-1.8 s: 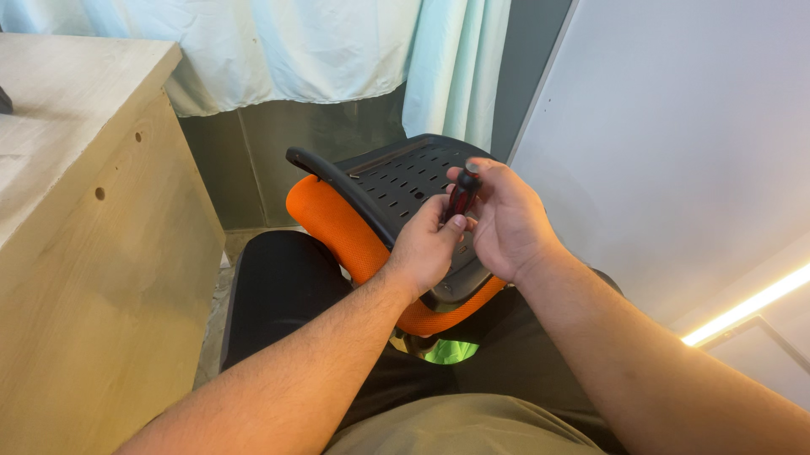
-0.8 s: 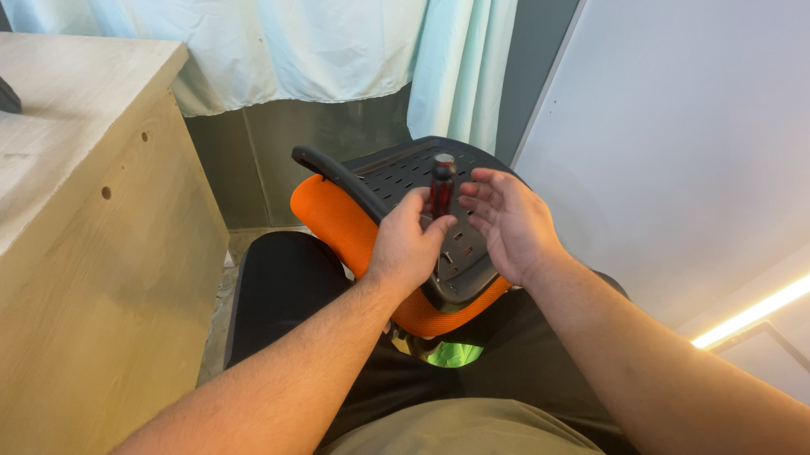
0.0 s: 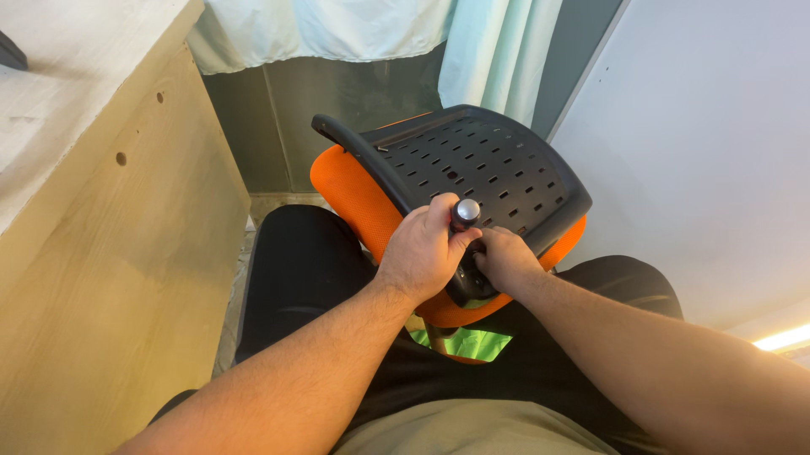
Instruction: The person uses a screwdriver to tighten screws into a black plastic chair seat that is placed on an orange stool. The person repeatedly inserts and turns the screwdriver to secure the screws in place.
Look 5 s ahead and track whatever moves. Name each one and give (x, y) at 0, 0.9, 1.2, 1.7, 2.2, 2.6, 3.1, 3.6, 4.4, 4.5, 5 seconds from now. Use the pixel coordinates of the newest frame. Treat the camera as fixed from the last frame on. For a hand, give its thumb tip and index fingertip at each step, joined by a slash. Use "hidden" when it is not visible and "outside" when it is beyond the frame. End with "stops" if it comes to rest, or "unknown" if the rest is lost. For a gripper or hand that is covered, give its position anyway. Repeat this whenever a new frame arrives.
screwdriver with dark red handle: (463, 220) (459, 194) (459, 195) (457, 200) (458, 204) (458, 203) (461, 201) (463, 200) (466, 202) (467, 201) (458, 194)
left hand: (479, 232)/(457, 214) (476, 212)/(457, 190) (475, 214)/(456, 196) (474, 217)/(451, 195) (474, 225)/(453, 205) (472, 224)/(453, 205) (475, 222)/(455, 201) (475, 223)/(456, 198) (476, 222)/(455, 199) (475, 222)/(456, 199) (468, 215)/(450, 191)
right hand: (477, 255)/(477, 245) (480, 271)/(479, 262) (481, 276)/(477, 269) (477, 268)/(466, 262) (473, 269)/(483, 276) (468, 267)/(479, 273) (472, 265)/(482, 267) (475, 268)/(480, 269) (473, 272)/(467, 263) (469, 269)/(470, 265) (464, 274)/(470, 278)

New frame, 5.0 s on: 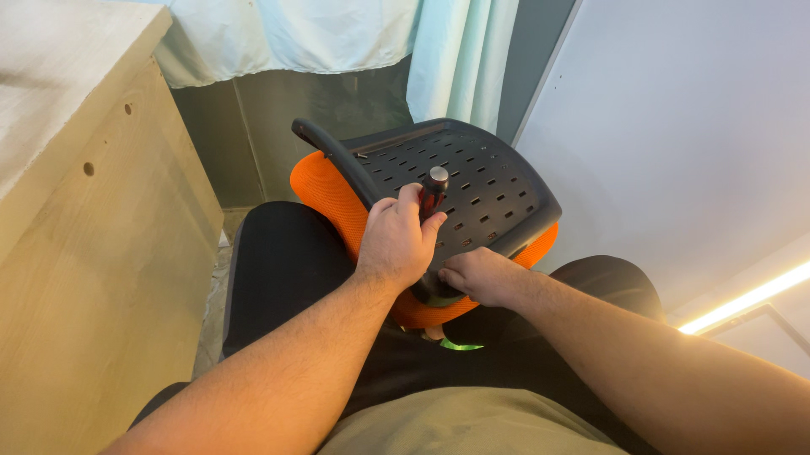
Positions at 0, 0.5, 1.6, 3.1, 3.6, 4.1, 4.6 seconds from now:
screwdriver with dark red handle: (432, 196) (428, 190) (493, 213) (487, 201) (491, 216) (483, 211) (486, 211)
left hand: (442, 216)/(424, 194) (436, 211)/(420, 189) (457, 248)/(459, 241) (473, 232)/(471, 215) (479, 241)/(470, 225) (481, 235)/(467, 218) (475, 230)/(473, 218)
right hand: (442, 274)/(448, 278) (436, 266)/(442, 270) (498, 195)/(499, 193) (509, 177)/(490, 166) (511, 177)/(494, 181) stops

